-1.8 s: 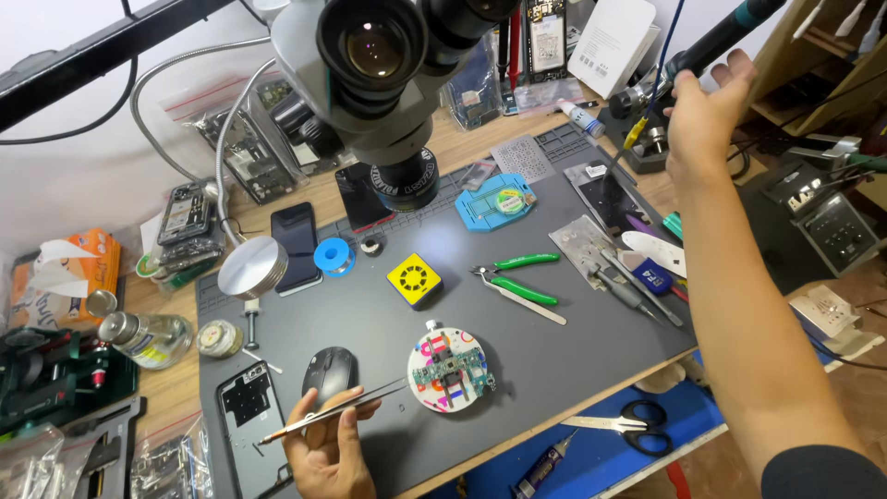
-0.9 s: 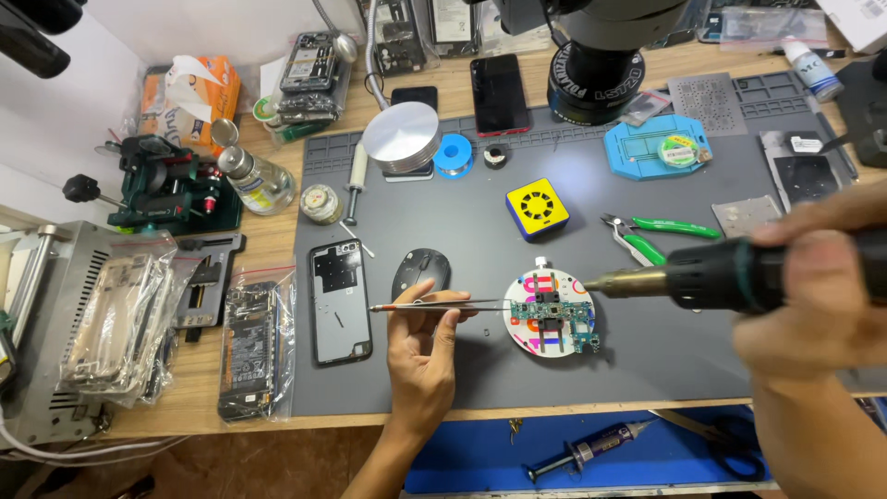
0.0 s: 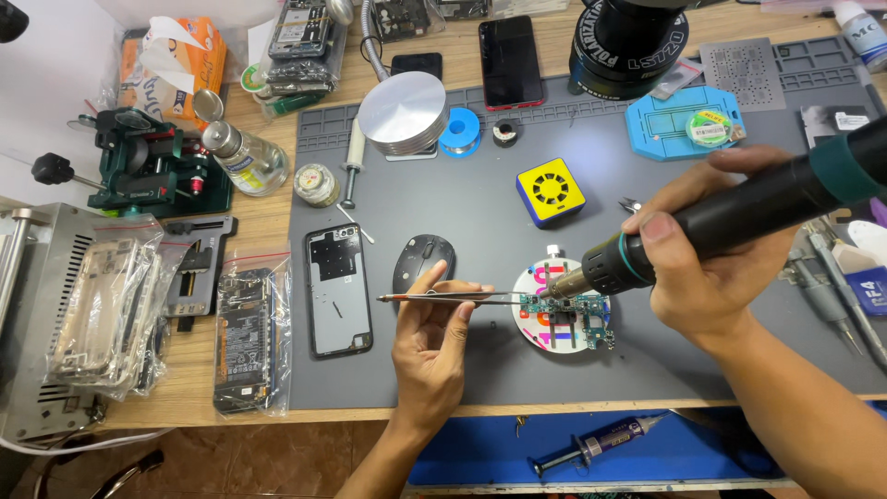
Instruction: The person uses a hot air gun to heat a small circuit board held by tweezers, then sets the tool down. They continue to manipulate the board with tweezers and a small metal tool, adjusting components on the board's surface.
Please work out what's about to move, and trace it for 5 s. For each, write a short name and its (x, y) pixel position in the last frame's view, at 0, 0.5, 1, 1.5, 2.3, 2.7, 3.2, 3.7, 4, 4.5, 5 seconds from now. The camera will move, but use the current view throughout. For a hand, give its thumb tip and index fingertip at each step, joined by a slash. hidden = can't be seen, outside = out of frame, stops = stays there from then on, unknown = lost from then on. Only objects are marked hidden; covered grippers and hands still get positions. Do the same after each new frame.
black and teal hot air gun: (741, 213) (751, 220) (744, 219) (735, 220) (735, 226) stops
right hand: (655, 213)/(718, 165) (670, 218)/(734, 169) (658, 223)/(720, 174) (652, 222)/(714, 179) stops

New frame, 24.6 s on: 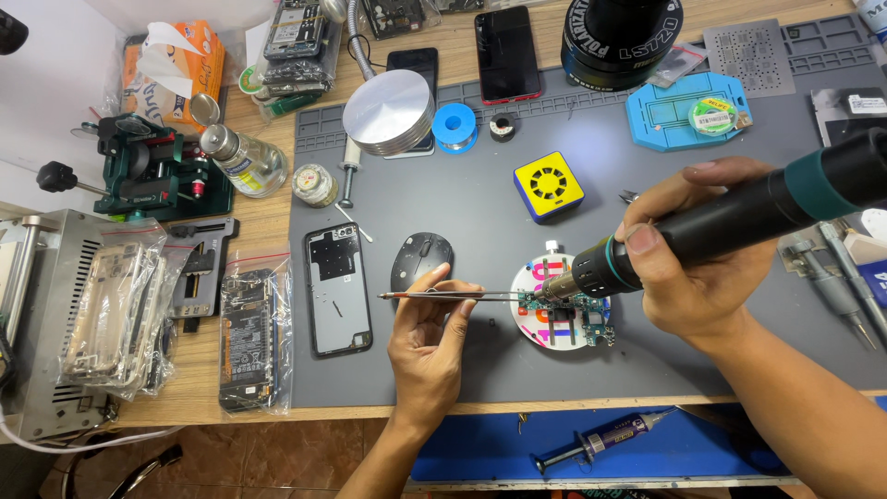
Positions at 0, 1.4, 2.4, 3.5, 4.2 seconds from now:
left hand: (468, 306)/(447, 269) (467, 306)/(446, 269) (468, 306)/(448, 269) (467, 307)/(446, 269) (448, 301)/(422, 270)

